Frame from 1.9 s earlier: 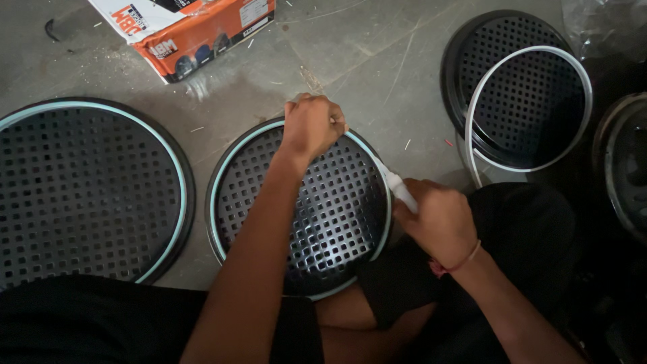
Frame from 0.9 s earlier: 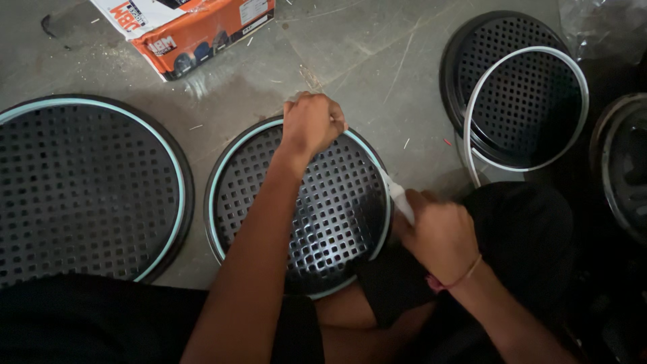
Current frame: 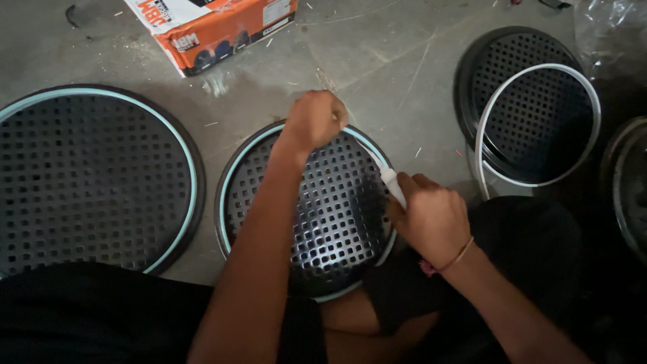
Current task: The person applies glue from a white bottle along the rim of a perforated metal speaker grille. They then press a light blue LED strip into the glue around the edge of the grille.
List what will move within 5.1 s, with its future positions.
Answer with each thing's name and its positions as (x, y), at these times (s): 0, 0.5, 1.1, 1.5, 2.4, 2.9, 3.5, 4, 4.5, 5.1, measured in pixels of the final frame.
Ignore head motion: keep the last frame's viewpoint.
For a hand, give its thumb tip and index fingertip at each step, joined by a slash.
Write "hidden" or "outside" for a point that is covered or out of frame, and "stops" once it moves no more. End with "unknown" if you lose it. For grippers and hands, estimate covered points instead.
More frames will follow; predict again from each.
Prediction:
white glue bottle with long nozzle: (392, 183) (379, 177) (370, 171) (375, 173) (405, 104) stops
left hand: (337, 120)/(345, 120) (328, 120)/(331, 117) (324, 116)/(331, 113) (324, 118)/(331, 115) (325, 118)/(329, 113) (323, 119)/(328, 115) (332, 120)/(332, 119) (337, 124)/(333, 117) (322, 116)/(329, 117) (325, 115)/(327, 113)
right hand: (394, 200)/(401, 187) (382, 195)/(389, 183) (373, 191)/(383, 176) (377, 194)/(384, 173) (394, 115)/(408, 96) (389, 144)/(384, 138) (373, 144)/(368, 136) (357, 132)/(353, 125) (362, 135)/(353, 129) (351, 127)/(337, 120)

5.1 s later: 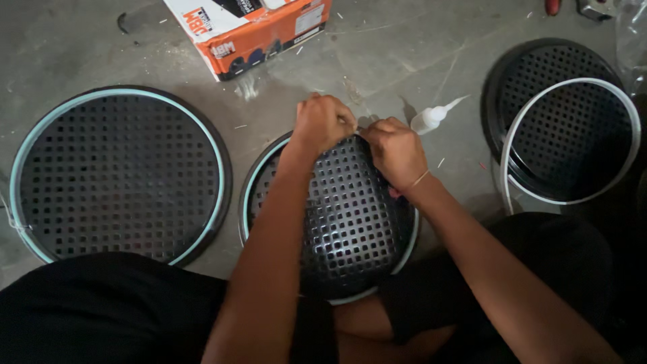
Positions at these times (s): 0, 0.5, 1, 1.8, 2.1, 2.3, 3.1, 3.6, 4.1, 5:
black perforated speaker grille with light blue LED strip: (330, 213) (327, 214) (327, 213) (329, 214) (324, 215) (322, 216) (332, 181) (344, 207) (337, 208) (333, 206)
white glue bottle with long nozzle: (430, 119) (430, 119) (430, 119) (430, 119) (430, 119) (430, 119) (430, 119) (430, 119) (433, 113) (443, 168)
left hand: (349, 125)/(352, 123) (332, 126)/(339, 127) (332, 127)/(337, 125) (309, 128)/(319, 128) (292, 121)/(287, 117) (282, 120)/(275, 120) (289, 72)/(271, 81) (319, 71)/(317, 108) (331, 121)/(337, 117) (335, 113)/(345, 116)
right hand: (374, 139)/(360, 132) (372, 143)/(360, 136) (356, 138)/(342, 131) (339, 138)/(329, 133) (335, 141)/(325, 136) (333, 141)/(324, 136) (415, 173)/(417, 183) (411, 191)/(430, 234) (419, 124)/(439, 103) (440, 186)/(449, 167)

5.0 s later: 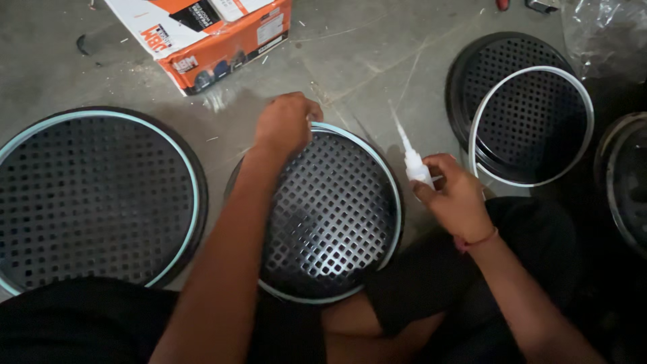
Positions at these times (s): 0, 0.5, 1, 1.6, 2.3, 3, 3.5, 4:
black perforated speaker grille with light blue LED strip: (314, 213) (314, 214) (312, 213) (313, 211) (306, 207) (323, 194) (322, 209) (323, 206)
white glue bottle with long nozzle: (417, 167) (432, 166) (438, 163) (438, 164) (411, 168) (377, 82) (435, 113) (446, 143)
left hand: (307, 120)/(318, 123) (304, 122)/(317, 120) (303, 119)/(315, 118) (303, 116)/(314, 114) (282, 113)/(256, 116) (256, 131)/(235, 159) (339, 128)/(356, 124) (340, 135)/(357, 129)
right hand: (416, 185)/(423, 165) (427, 180)/(431, 163) (431, 176)/(434, 163) (432, 175)/(434, 163) (407, 167)/(407, 161) (375, 83)/(375, 77) (434, 121)/(435, 109) (447, 150)/(446, 140)

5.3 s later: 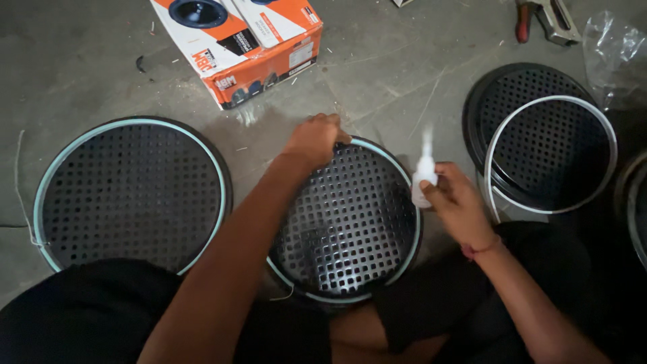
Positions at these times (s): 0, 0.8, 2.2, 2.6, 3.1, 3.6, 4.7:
white glue bottle with long nozzle: (425, 177) (394, 169) (423, 193) (411, 188) (347, 172) (332, 182) (336, 184)
left hand: (330, 144)/(345, 142) (316, 148)/(329, 136) (313, 143)/(328, 138) (313, 144)/(328, 138) (307, 145)/(323, 140) (298, 150)/(313, 142) (268, 175)/(273, 170)
right hand: (423, 186)/(424, 174) (396, 181)/(401, 160) (428, 210)/(433, 189) (414, 203)/(418, 183) (352, 189)/(355, 178) (335, 197)/(338, 182) (338, 198)/(342, 184)

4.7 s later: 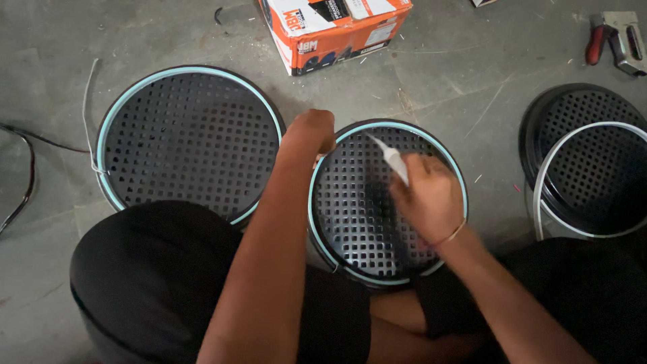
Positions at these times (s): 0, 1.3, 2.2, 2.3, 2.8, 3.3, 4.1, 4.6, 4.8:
white glue bottle with long nozzle: (396, 163) (366, 188) (376, 183) (380, 179) (394, 167) (490, 133) (500, 127) (495, 130) (495, 130)
left hand: (318, 147)/(322, 144) (320, 146)/(322, 134) (313, 148)/(316, 148) (312, 147)/(315, 148) (315, 143)/(318, 148) (309, 154)/(309, 156) (315, 149)/(312, 153) (318, 150)/(318, 141) (318, 152)/(320, 138)
right hand: (396, 177)/(403, 164) (371, 196)/(379, 181) (378, 192)/(384, 176) (381, 188)/(389, 173) (395, 177)/(402, 165) (480, 148)/(489, 123) (479, 140)/(501, 123) (432, 123)/(435, 122) (438, 121)/(443, 135)

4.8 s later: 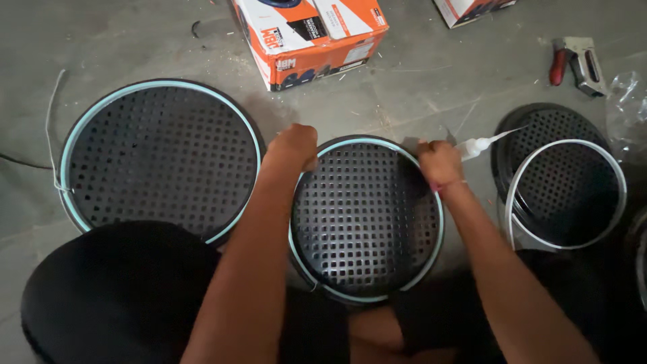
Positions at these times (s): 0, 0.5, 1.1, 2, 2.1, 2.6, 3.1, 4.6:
black perforated speaker grille with light blue LED strip: (366, 218) (371, 218) (383, 204) (388, 193) (388, 193) (376, 203) (353, 212) (360, 210)
left hand: (303, 163)/(305, 150) (299, 155)/(304, 148) (292, 155)/(291, 156) (295, 154)/(297, 151) (294, 152)/(298, 149) (298, 156)/(301, 152) (292, 159)/(292, 160) (312, 145)/(313, 132)
right hand: (420, 135)/(424, 148) (430, 164)/(419, 153) (443, 128)/(440, 123) (453, 115)/(448, 112) (455, 114)/(450, 109) (426, 123)/(420, 129) (410, 142)/(406, 138) (388, 138)/(378, 134)

